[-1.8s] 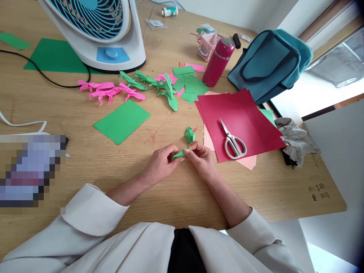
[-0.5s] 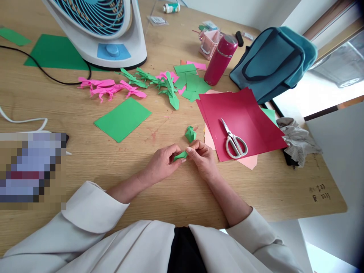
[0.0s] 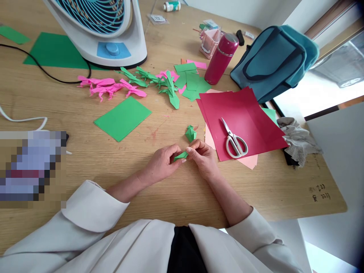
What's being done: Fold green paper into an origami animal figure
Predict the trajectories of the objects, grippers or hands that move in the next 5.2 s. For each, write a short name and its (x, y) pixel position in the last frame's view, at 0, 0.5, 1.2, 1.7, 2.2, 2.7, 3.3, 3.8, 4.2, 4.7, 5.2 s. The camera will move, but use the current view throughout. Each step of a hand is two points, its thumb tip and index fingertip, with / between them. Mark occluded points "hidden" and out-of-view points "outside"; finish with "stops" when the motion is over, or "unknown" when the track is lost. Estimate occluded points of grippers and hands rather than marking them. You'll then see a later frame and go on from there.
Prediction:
small folded green paper: (182, 155) (182, 156) (181, 152) (181, 151) (179, 147) (178, 148) (177, 148) (176, 147) (176, 148) (175, 149) (176, 152)
left hand: (183, 159)/(176, 160) (183, 159)/(177, 161) (185, 155)/(176, 159) (183, 154)/(177, 157) (180, 150)/(177, 153) (181, 153)/(178, 153) (181, 151)/(177, 156) (180, 149)/(177, 154) (180, 150)/(176, 155) (181, 150)/(175, 155) (181, 150)/(178, 152)
right hand: (186, 148)/(192, 154) (187, 148)/(189, 149) (183, 153)/(190, 156) (183, 151)/(188, 154) (181, 153)/(184, 153) (179, 155)/(183, 157) (178, 155)/(181, 157) (179, 154)/(180, 155) (180, 155)/(183, 159) (178, 156)/(180, 158) (180, 153)/(182, 154)

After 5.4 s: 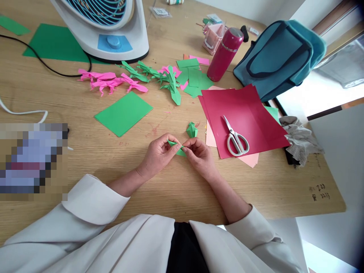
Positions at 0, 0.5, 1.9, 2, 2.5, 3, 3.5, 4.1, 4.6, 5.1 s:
small folded green paper: (179, 150) (181, 150) (177, 159) (177, 160) (177, 160) (177, 159) stops
left hand: (181, 145)/(178, 147) (179, 145)/(177, 147) (172, 160)/(173, 162) (173, 161)/(172, 164) (174, 161)/(176, 163) (173, 160)/(173, 163) (165, 158)/(168, 162) stops
right hand: (183, 148)/(185, 148) (186, 148)/(187, 146) (179, 164)/(181, 167) (179, 165)/(180, 167) (179, 164)/(179, 167) (180, 161)/(180, 164) (181, 162)/(181, 165) (181, 162)/(181, 164) (182, 160)/(181, 163) (181, 159)/(181, 161)

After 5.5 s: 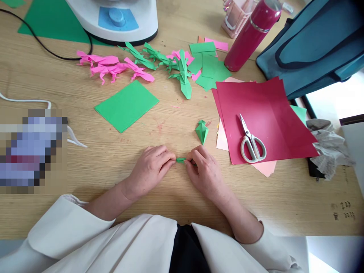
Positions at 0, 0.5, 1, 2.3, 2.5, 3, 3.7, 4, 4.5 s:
small folded green paper: (181, 160) (181, 160) (181, 161) (184, 161) (186, 161) (185, 160) (188, 160) stops
left hand: (174, 159)/(174, 163) (173, 159)/(173, 164) (173, 159)/(172, 163) (176, 179)/(185, 164) (176, 180)/(185, 164) (177, 180)/(186, 164) (182, 183)/(186, 164) stops
right hand: (188, 161)/(188, 165) (188, 161)/(189, 166) (188, 161)/(189, 166) (190, 161)/(189, 165) (193, 162)/(192, 166) (194, 162)/(193, 168) (197, 166)/(190, 166) stops

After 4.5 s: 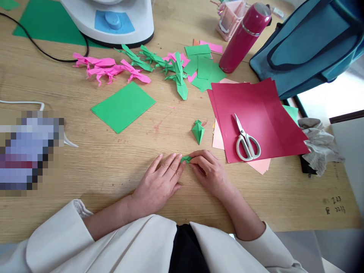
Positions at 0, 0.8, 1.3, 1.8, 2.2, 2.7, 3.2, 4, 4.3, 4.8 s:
left hand: (182, 183)/(186, 164) (181, 187)/(185, 164) (181, 188)/(185, 165) (181, 189)/(185, 164) (181, 190)/(187, 166) (182, 189)/(187, 165) (184, 192)/(189, 167) (181, 181)/(187, 165) (177, 167)/(179, 156) (178, 154)/(177, 151)
right hand: (194, 164)/(189, 166) (189, 162)/(188, 166) (190, 164)/(190, 167) (194, 165)/(191, 168) (195, 166)/(192, 169) (196, 166)/(194, 169) (197, 166)/(195, 168) (191, 162)/(188, 159) (188, 164)/(187, 163) (182, 160)/(184, 160)

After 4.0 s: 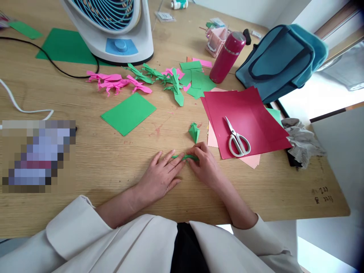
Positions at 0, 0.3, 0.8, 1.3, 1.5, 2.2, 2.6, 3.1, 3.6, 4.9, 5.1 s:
small folded green paper: (185, 157) (182, 159) (180, 151) (179, 149) (179, 148) (178, 151) (178, 152) (176, 154) (179, 150) (178, 147) (179, 146)
left hand: (180, 177)/(186, 162) (177, 164)/(178, 154) (177, 151)/(176, 148) (179, 147)/(175, 149) (179, 146)/(174, 149) (180, 147)/(173, 151) (180, 147)/(173, 150) (179, 145)/(173, 147) (181, 148)/(176, 147) (181, 146)/(172, 150) (182, 147)/(172, 150)
right hand: (189, 159)/(186, 156) (186, 161)/(186, 160) (181, 156)/(182, 157) (177, 149)/(181, 153) (176, 150)/(180, 153) (177, 153)/(182, 156) (176, 155)/(182, 158) (177, 157)/(181, 160) (177, 152)/(182, 156) stops

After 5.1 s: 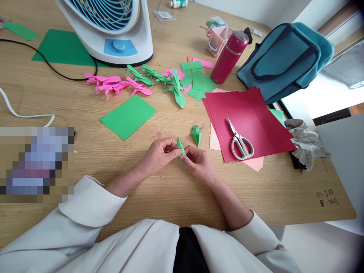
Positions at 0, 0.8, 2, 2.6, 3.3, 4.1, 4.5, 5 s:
small folded green paper: (181, 150) (182, 148) (180, 148) (178, 146) (176, 143) (182, 161) (178, 164) (182, 165)
left hand: (184, 151)/(175, 155) (185, 150)/(174, 155) (183, 148)/(172, 154) (181, 145)/(170, 151) (178, 141)/(169, 146) (185, 157)/(178, 158) (181, 163)/(176, 163) (176, 168)/(180, 171)
right hand: (177, 155)/(183, 160) (178, 155)/(183, 159) (179, 158)/(185, 161) (178, 157)/(186, 162) (181, 153)/(185, 163) (187, 166)/(184, 161) (185, 170)/(183, 170) (184, 172)/(184, 174)

